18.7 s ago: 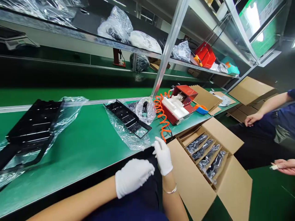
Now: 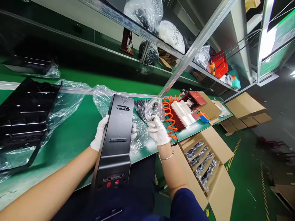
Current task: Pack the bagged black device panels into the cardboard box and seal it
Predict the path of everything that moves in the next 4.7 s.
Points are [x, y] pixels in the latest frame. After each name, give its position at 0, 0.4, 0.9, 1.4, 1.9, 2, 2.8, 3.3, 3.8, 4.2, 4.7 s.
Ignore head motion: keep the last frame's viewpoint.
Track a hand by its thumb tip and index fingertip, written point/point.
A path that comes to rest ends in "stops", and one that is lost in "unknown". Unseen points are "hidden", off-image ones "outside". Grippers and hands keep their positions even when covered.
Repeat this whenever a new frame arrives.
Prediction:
black device panel: [115, 153] [114, 154] [120, 152] [122, 152] [121, 153] [120, 152] [119, 148] [108, 157] [139, 147] [199, 137] [201, 136]
small black plastic insert: [152, 118] [148, 116] [131, 112] [125, 111] [126, 111] [126, 111] hidden hidden hidden hidden hidden
left hand: [111, 115]/[133, 118] [111, 116]/[133, 120] [115, 116]/[133, 119] [117, 118]/[133, 122] [117, 119]/[134, 122] [116, 118]/[134, 120] [115, 119]/[130, 121] [102, 118]/[128, 119] [128, 132]/[137, 127] [143, 148]/[143, 142] [140, 151]/[141, 145]
right hand: [153, 115]/[154, 118] [148, 114]/[150, 118] [136, 110]/[134, 113] [125, 109]/[130, 110] [127, 112]/[130, 112] [129, 108]/[133, 104] unknown

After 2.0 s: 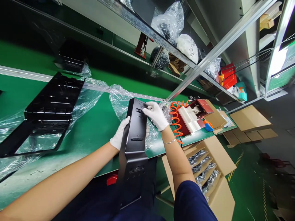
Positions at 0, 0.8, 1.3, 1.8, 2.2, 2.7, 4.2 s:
black device panel: [135, 149] [134, 145] [130, 151] [151, 146] [203, 145] [205, 144] [195, 124]
left hand: [132, 117]/[146, 121] [130, 118]/[142, 121] [123, 115]/[143, 120] [143, 131]/[148, 128] [152, 148]/[150, 142] [148, 151]/[147, 145] [149, 153]/[153, 151]

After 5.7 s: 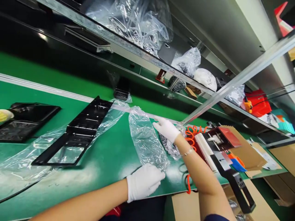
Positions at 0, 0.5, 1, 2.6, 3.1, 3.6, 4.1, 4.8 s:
black device panel: [230, 174] [230, 174] [230, 174] [230, 174] [218, 164] hidden hidden outside
black device panel: [122, 91] [124, 90] [136, 86] [121, 139] stops
empty clear plastic bag: [147, 140] [147, 140] [147, 140] [126, 162] [172, 170] stops
right hand: [154, 123]/[153, 117] [124, 95]/[128, 99] [139, 102]/[140, 101] [138, 167]/[136, 158] [256, 202]/[262, 205] unknown

